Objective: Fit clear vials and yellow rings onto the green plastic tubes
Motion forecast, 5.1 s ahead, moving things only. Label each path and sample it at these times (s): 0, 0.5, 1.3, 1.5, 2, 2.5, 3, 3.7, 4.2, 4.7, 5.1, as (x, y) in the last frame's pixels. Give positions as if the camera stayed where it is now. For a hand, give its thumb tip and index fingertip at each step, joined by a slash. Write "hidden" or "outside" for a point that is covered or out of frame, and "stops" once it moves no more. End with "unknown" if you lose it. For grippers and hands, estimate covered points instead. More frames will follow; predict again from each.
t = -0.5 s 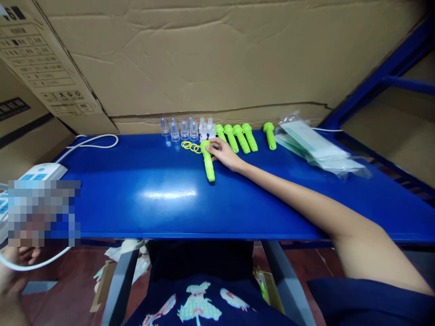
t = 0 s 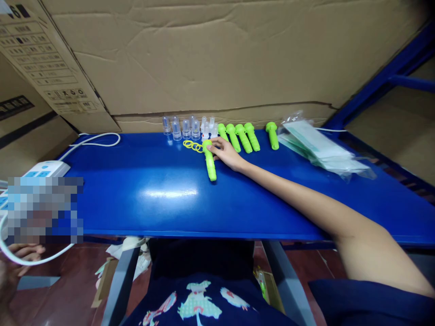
right hand: (204, 146)/(208, 143) (204, 147)/(208, 144) (214, 138)/(217, 136) (215, 137)/(217, 134) (211, 139)/(211, 134) (211, 141)/(209, 136) (211, 143)/(212, 138) (212, 142)/(214, 139) (213, 140)/(212, 136) (208, 146)/(206, 130) (207, 147)/(205, 133)

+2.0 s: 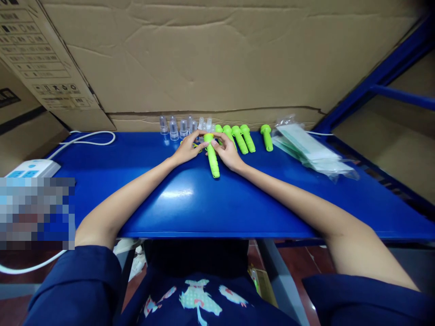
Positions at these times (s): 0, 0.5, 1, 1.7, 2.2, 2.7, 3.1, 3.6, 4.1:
right hand: (209, 140)/(208, 135) (209, 142)/(207, 136) (209, 144)/(209, 139) (210, 143)/(211, 140) (210, 141)/(210, 137) (206, 147)/(203, 131) (205, 148)/(202, 134) (205, 147)/(203, 135) (207, 143)/(202, 138)

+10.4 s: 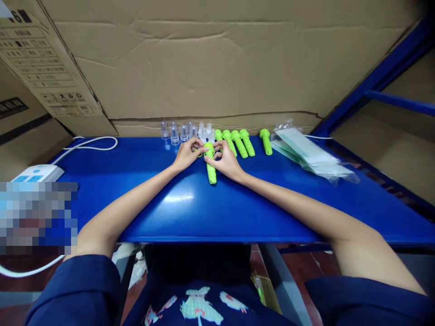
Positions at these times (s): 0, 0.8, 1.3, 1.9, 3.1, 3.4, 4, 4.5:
right hand: (202, 159)/(214, 147) (203, 158)/(215, 146) (204, 158)/(216, 147) (204, 159)/(215, 148) (206, 154)/(215, 145) (211, 148)/(214, 141) (206, 155)/(213, 142) (207, 154)/(214, 142)

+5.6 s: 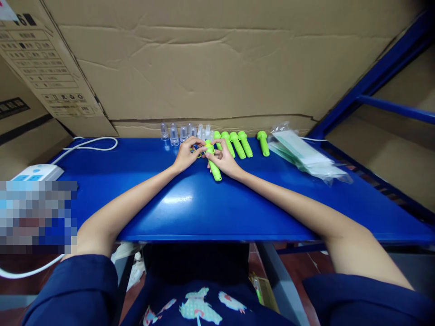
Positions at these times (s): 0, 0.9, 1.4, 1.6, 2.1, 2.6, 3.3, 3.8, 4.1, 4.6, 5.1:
green plastic tube: (213, 163) (215, 162) (209, 157) (209, 157) (208, 159) (206, 159) (208, 160) (237, 117) (259, 126) (254, 138) (253, 143)
left hand: (207, 147)/(205, 146) (206, 147)/(205, 146) (206, 145)/(205, 142) (205, 145)/(204, 141) (205, 145)/(204, 144) (207, 145)/(205, 141) (206, 145)/(208, 144) (192, 136)/(191, 134) (194, 141)/(194, 136) (198, 143)/(197, 138) (197, 144)/(198, 139)
right hand: (204, 155)/(212, 146) (204, 155)/(214, 146) (208, 146)/(205, 152) (208, 146)/(203, 152) (209, 148)/(204, 157) (207, 147)/(205, 152) (201, 157)/(207, 153) (236, 125)/(253, 107) (258, 129)/(271, 113) (251, 136)/(266, 124) (252, 140)/(261, 135)

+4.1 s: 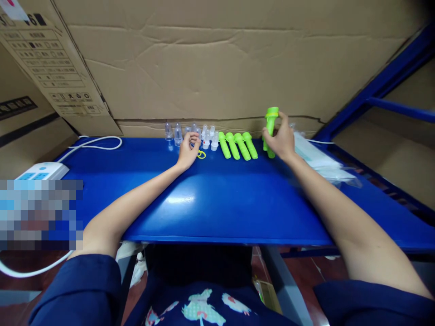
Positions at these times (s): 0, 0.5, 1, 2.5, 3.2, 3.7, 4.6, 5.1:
green plastic tube: (270, 127) (263, 139) stops
green plastic tube: (250, 146) (250, 146) (250, 146) (249, 145) (254, 131) (218, 148) (224, 154) (228, 159)
left hand: (199, 141)/(199, 136) (203, 144)/(202, 138) (201, 145)/(203, 139) (205, 151)/(204, 154) (195, 135)/(196, 140) (197, 133)/(197, 141) (207, 140)/(208, 138) (215, 148)/(214, 142)
right hand: (265, 130)/(277, 114) (256, 137)/(272, 125) (258, 141)/(266, 136) (247, 141)/(252, 149) (253, 130)/(253, 134) (219, 152)/(219, 147) (219, 156)/(210, 147) (214, 157)/(216, 137)

